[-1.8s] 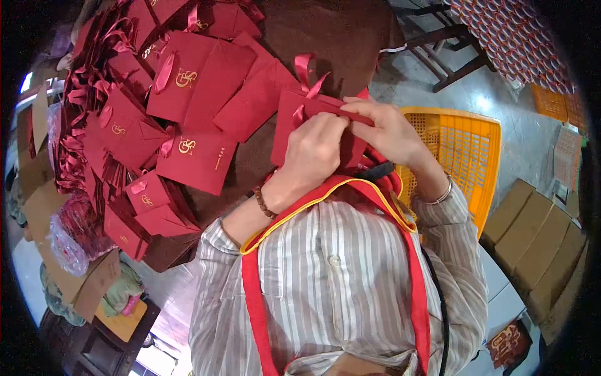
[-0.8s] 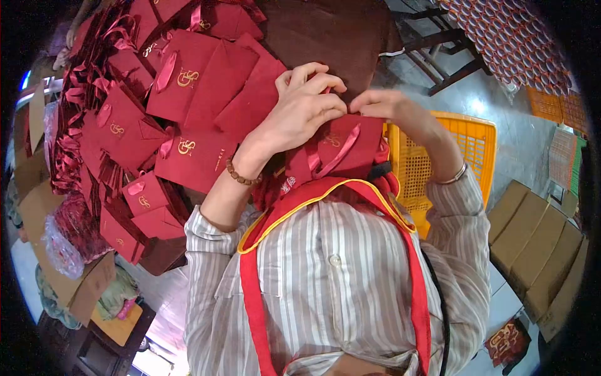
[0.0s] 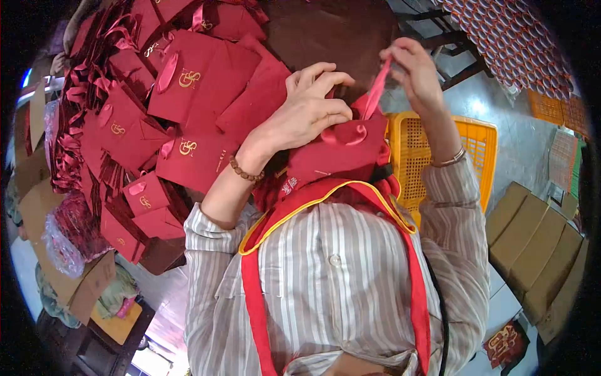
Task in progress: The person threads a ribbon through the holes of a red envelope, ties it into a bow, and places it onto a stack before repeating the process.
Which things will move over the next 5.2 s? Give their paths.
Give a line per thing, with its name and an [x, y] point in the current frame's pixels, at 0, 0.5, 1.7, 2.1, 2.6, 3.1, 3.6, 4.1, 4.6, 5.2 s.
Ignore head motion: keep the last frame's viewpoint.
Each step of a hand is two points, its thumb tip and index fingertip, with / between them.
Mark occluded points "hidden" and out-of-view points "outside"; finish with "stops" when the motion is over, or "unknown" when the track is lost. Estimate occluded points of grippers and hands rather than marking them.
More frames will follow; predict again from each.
red paper gift bag with gold logo: [338, 148] [337, 145] [328, 143] [325, 139] [328, 146] [325, 146] [327, 138] [339, 147] [339, 146] [340, 155]
pink satin ribbon: [362, 127] [343, 136] [341, 137] [338, 117] [344, 123] [342, 122] [339, 122] [344, 123] [344, 116] [349, 135]
left hand: [343, 121]/[344, 118] [332, 114]/[341, 110] [326, 85]/[307, 90] [284, 61]/[273, 65] [321, 119]/[324, 114] [327, 121]/[329, 111] [301, 101]/[303, 84] [322, 112]/[326, 97] [319, 115]/[324, 103] [307, 123]/[312, 113]
right hand: [389, 50]/[385, 45] [374, 118]/[373, 101] [371, 137]/[369, 128] [369, 131]/[369, 122] [366, 130]/[363, 120] [361, 132]/[358, 120] [366, 129]/[364, 122] [343, 103]/[344, 103] [342, 96]/[343, 101] [368, 142]/[373, 128]

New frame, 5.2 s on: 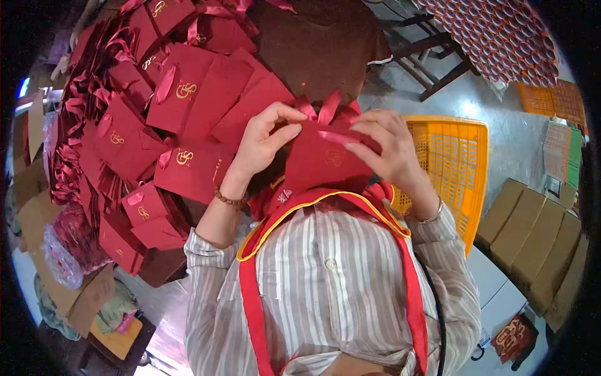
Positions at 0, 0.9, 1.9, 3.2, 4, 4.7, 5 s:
red paper gift bag with gold logo: [331, 158] [322, 159] [320, 150] [167, 144] [128, 203] stops
pink satin ribbon: [338, 138] [326, 140] [307, 164] [151, 116] [117, 179] stops
left hand: [298, 129]/[302, 119] [309, 137]/[331, 112] [293, 156]/[298, 156] [137, 178]/[138, 164] [148, 256]/[138, 272] [134, 240]/[133, 238] [128, 241]/[113, 255]
right hand: [357, 144]/[360, 130] [351, 144]/[349, 141] [344, 118]/[333, 116] [205, 135]/[192, 89] [216, 203]/[208, 196] [217, 201]/[211, 197] [224, 209]/[219, 205]

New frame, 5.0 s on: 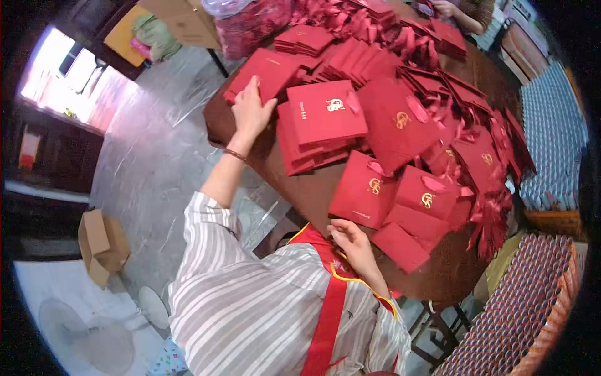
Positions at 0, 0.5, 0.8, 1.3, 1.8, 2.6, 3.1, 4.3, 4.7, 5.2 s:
red paper gift bag with gold logo: [266, 75] [304, 18] [475, 262] [414, 314] [422, 303] [425, 308] [417, 308] [424, 307] [451, 307] [408, 305]
left hand: [275, 100]/[258, 77] [287, 55]/[282, 44] [438, 276]/[453, 271] [436, 295]/[445, 288] [435, 282]/[441, 281] [435, 289]/[450, 278] [433, 285]/[438, 285] [444, 287]/[457, 279] [441, 298]/[458, 277] [431, 296]/[434, 301]
right hand: [335, 233]/[332, 223] [364, 245]/[366, 220] [471, 300]/[490, 283] [422, 336]/[435, 320] [431, 323]/[437, 314] [438, 334]/[443, 322] [433, 335]/[436, 322] [424, 344]/[429, 321] [430, 343]/[440, 313] [425, 312]/[437, 307]

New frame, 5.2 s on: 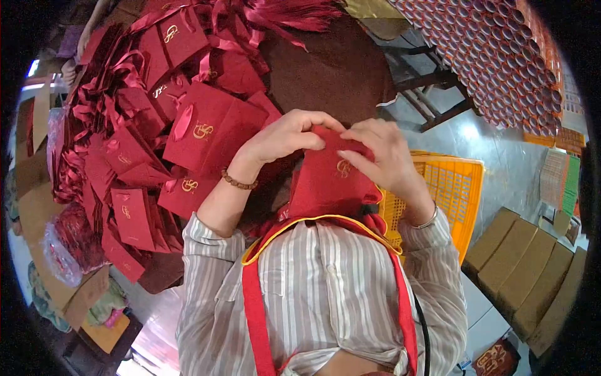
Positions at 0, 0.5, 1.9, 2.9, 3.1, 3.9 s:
red paper gift bag with gold logo: [333, 174] [342, 170] [341, 174] [322, 181] [322, 181] [320, 188]
left hand: [324, 145]/[342, 134] [324, 116]/[335, 109] [319, 186]/[316, 183] [286, 159]/[292, 156] [282, 161]/[287, 158] [297, 158]/[299, 160]
right hand: [352, 153]/[351, 133] [349, 143]/[350, 134] [335, 148]/[337, 149] [315, 153]/[317, 152] [315, 153]/[316, 151] [306, 154]/[310, 153]

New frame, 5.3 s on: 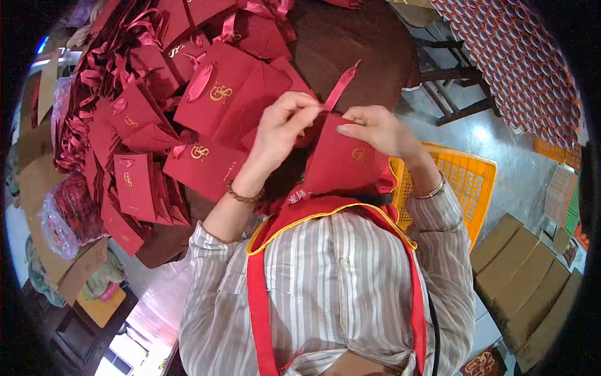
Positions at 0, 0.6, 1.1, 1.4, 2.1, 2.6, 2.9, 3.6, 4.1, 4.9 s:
red paper gift bag with gold logo: [347, 157] [350, 161] [343, 161] [344, 164] [347, 164] [347, 165] [349, 165] [348, 167] [347, 166] [363, 174]
pink satin ribbon: [338, 90] [340, 89] [334, 95] [333, 98] [334, 96] [334, 96] [331, 94] [331, 95] [333, 95] [346, 150]
left hand: [313, 108]/[315, 109] [330, 119]/[329, 116] [322, 134]/[322, 128] [325, 137]/[324, 131] [330, 138]/[328, 136] [329, 135]/[330, 132] [332, 145]/[335, 143] [329, 144]/[330, 137] [331, 139]/[329, 133] [349, 125]/[350, 125]
right hand: [342, 131]/[343, 132] [347, 139]/[350, 132] [336, 132]/[341, 125] [341, 133]/[342, 126] [349, 136]/[348, 132] [349, 138]/[345, 130] [352, 139]/[348, 127] [351, 136]/[348, 126] [352, 134]/[349, 122] [384, 146]/[369, 145]

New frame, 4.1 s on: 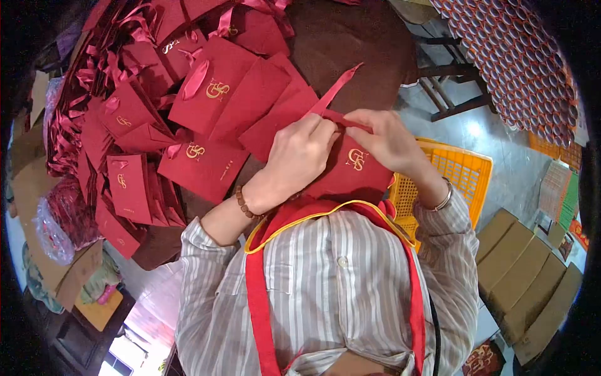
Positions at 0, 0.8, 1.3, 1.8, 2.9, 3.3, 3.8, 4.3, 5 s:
red paper gift bag with gold logo: [347, 164] [364, 172] [359, 171] [357, 166] [349, 165] [344, 164] [343, 159] [333, 147] [339, 157]
pink satin ribbon: [333, 91] [347, 148] [343, 140] [335, 137] [312, 119] [303, 88] [298, 118] [342, 146] [316, 160]
left hand: [331, 136]/[329, 130] [350, 122]/[351, 122] [346, 131]/[339, 136] [336, 127]/[331, 129] [261, 82]/[277, 64] [306, 104]/[324, 83] [285, 135]/[285, 59] [409, 198]/[425, 192] [305, 105]/[319, 94]
right hand: [353, 132]/[349, 119] [385, 143]/[370, 143] [374, 122]/[370, 120] [393, 138]/[392, 129] [375, 147]/[373, 145] [375, 145]/[364, 140] [369, 144]/[364, 138] [378, 142]/[373, 129] [367, 140]/[366, 142]

